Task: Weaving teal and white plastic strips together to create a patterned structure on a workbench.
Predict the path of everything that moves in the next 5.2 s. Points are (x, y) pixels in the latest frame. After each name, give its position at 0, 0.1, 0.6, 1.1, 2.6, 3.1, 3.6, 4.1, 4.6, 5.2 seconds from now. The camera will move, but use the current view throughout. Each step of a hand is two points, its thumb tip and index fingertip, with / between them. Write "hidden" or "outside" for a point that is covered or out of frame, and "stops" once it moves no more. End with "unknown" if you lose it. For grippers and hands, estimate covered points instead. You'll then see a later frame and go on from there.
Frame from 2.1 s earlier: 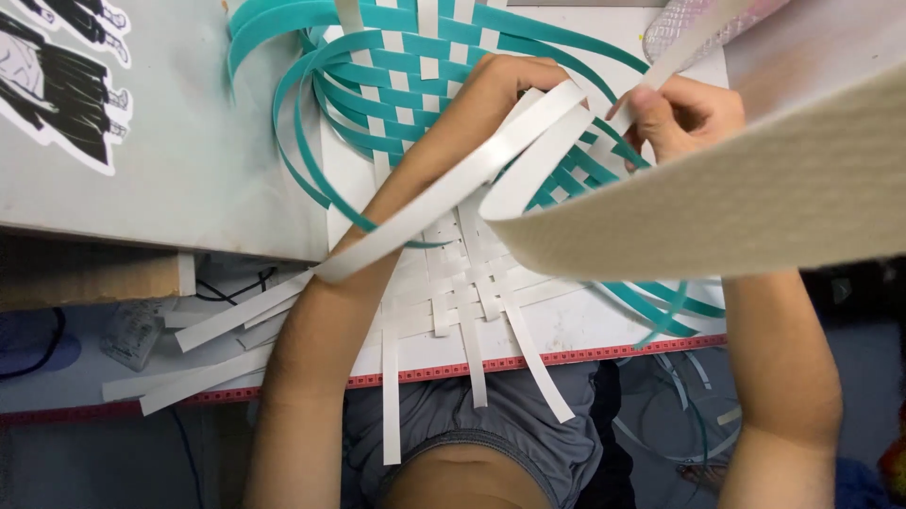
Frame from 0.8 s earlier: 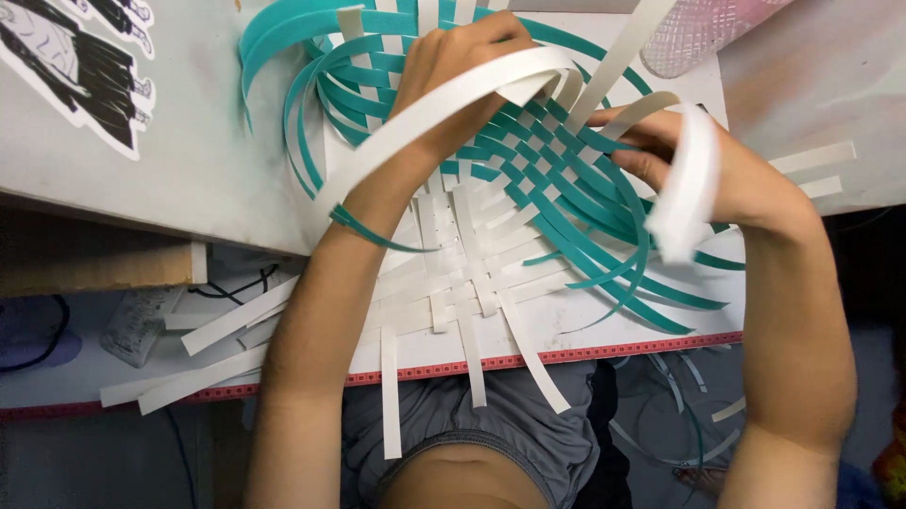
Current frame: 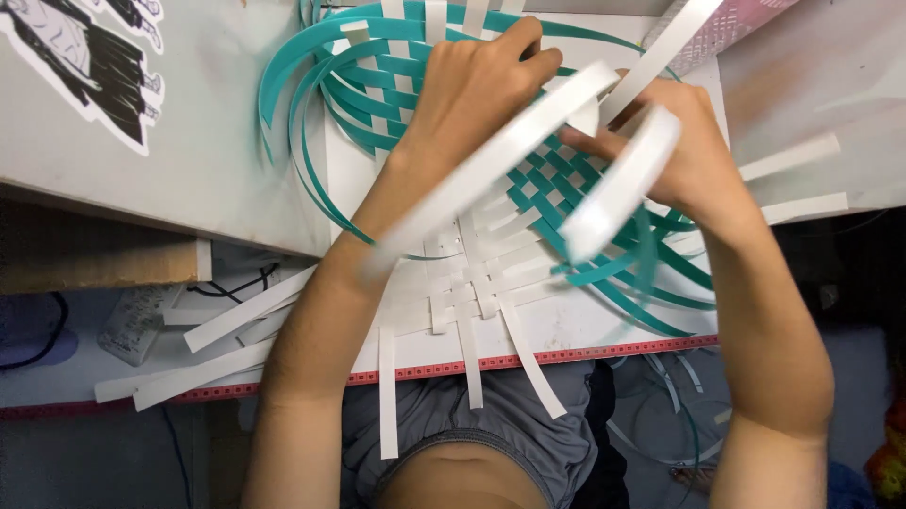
left hand: (539, 58)/(533, 67) (547, 63)/(530, 75) (559, 80)/(565, 75) (568, 106)/(580, 101) (597, 119)/(598, 39) (584, 78)/(585, 85) (585, 70)/(571, 83) (601, 122)/(605, 110) (589, 84)/(598, 86) (573, 109)/(575, 116)
right hand: (572, 142)/(606, 134) (577, 121)/(581, 126) (572, 91)/(581, 96) (596, 78)/(600, 78) (596, 110)/(590, 125) (593, 118)/(609, 120) (616, 107)/(599, 107) (589, 111)/(604, 119) (629, 112)/(629, 135) (662, 75)/(626, 105)

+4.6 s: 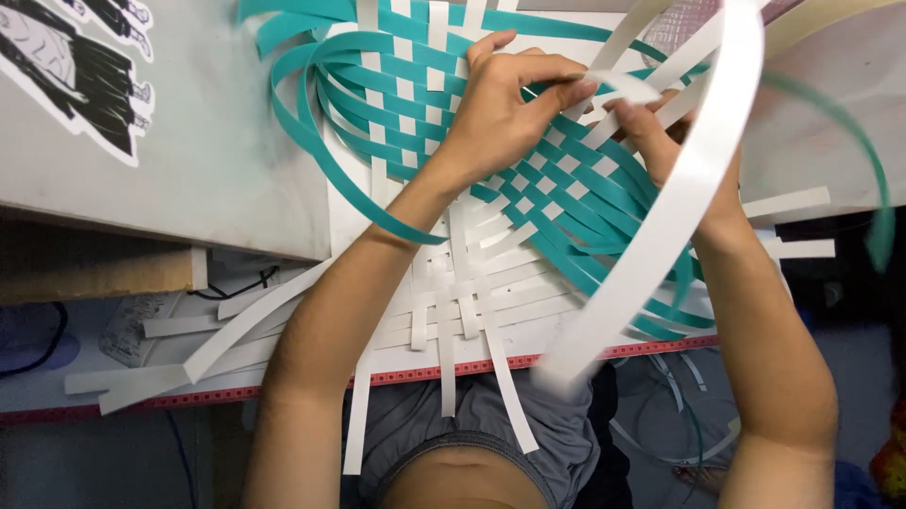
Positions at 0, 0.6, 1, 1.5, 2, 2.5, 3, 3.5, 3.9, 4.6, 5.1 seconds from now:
left hand: (586, 85)/(595, 87) (570, 110)/(572, 117) (574, 122)/(579, 136) (579, 112)/(606, 111) (608, 108)/(619, 99) (589, 93)/(607, 99) (568, 75)/(611, 27) (567, 76)/(570, 86) (535, 85)/(571, 95) (547, 86)/(572, 105) (555, 106)/(573, 130)
right hand: (627, 112)/(627, 136) (659, 76)/(624, 106) (644, 49)/(601, 101) (603, 53)/(618, 69) (595, 77)/(597, 96) (631, 135)/(630, 118) (621, 158)/(611, 148) (577, 121)/(614, 140) (586, 125)/(592, 143) (584, 95)/(576, 109) (619, 83)/(605, 114)

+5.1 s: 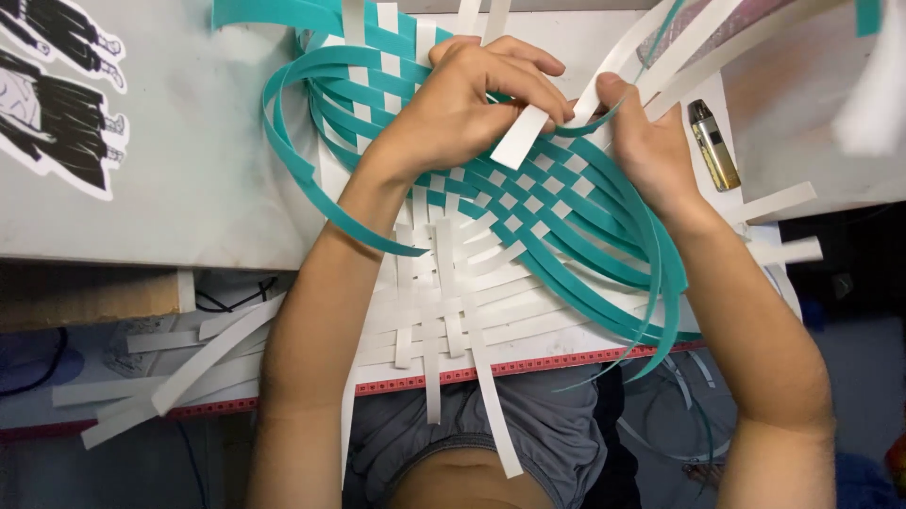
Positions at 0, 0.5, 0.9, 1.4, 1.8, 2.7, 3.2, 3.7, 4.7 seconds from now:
left hand: (544, 105)/(563, 129) (540, 122)/(559, 147) (546, 118)/(576, 140) (563, 101)/(576, 108) (576, 120)/(583, 66) (573, 92)/(573, 109) (562, 80)/(573, 81) (572, 102)/(567, 92) (583, 126)/(583, 127)
right hand: (610, 79)/(597, 111) (598, 94)/(579, 119) (568, 86)/(565, 112) (603, 121)/(597, 74) (600, 130)/(604, 152) (597, 126)/(640, 80) (592, 161)/(587, 163) (592, 135)/(599, 139) (636, 102)/(590, 117)

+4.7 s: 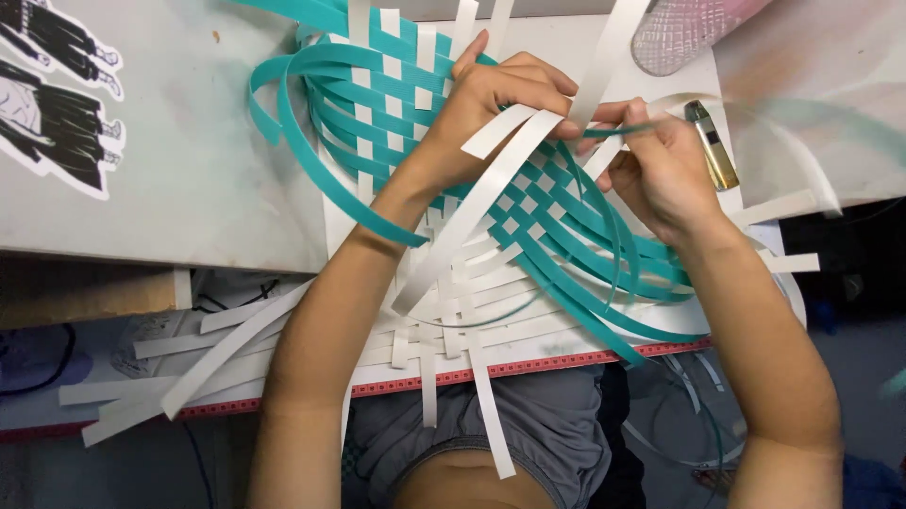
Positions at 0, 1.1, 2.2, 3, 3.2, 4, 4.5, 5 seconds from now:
teal and white woven strip basket: (487, 198) (481, 203) (475, 175) (467, 177) (468, 178) (466, 189) (501, 180) (496, 171)
left hand: (574, 129)/(575, 130) (571, 113)/(584, 106) (515, 239)/(503, 164) (516, 235)/(501, 167) (520, 233)/(474, 155) (509, 234)/(547, 228) (395, 285)/(440, 255) (409, 315)/(408, 317)
right hand: (627, 104)/(585, 120) (578, 136)/(567, 131) (602, 123)/(629, 145) (549, 101)/(572, 99) (537, 92)/(543, 56) (528, 68)/(519, 50) (606, 56)/(588, 51) (596, 73)/(578, 57)

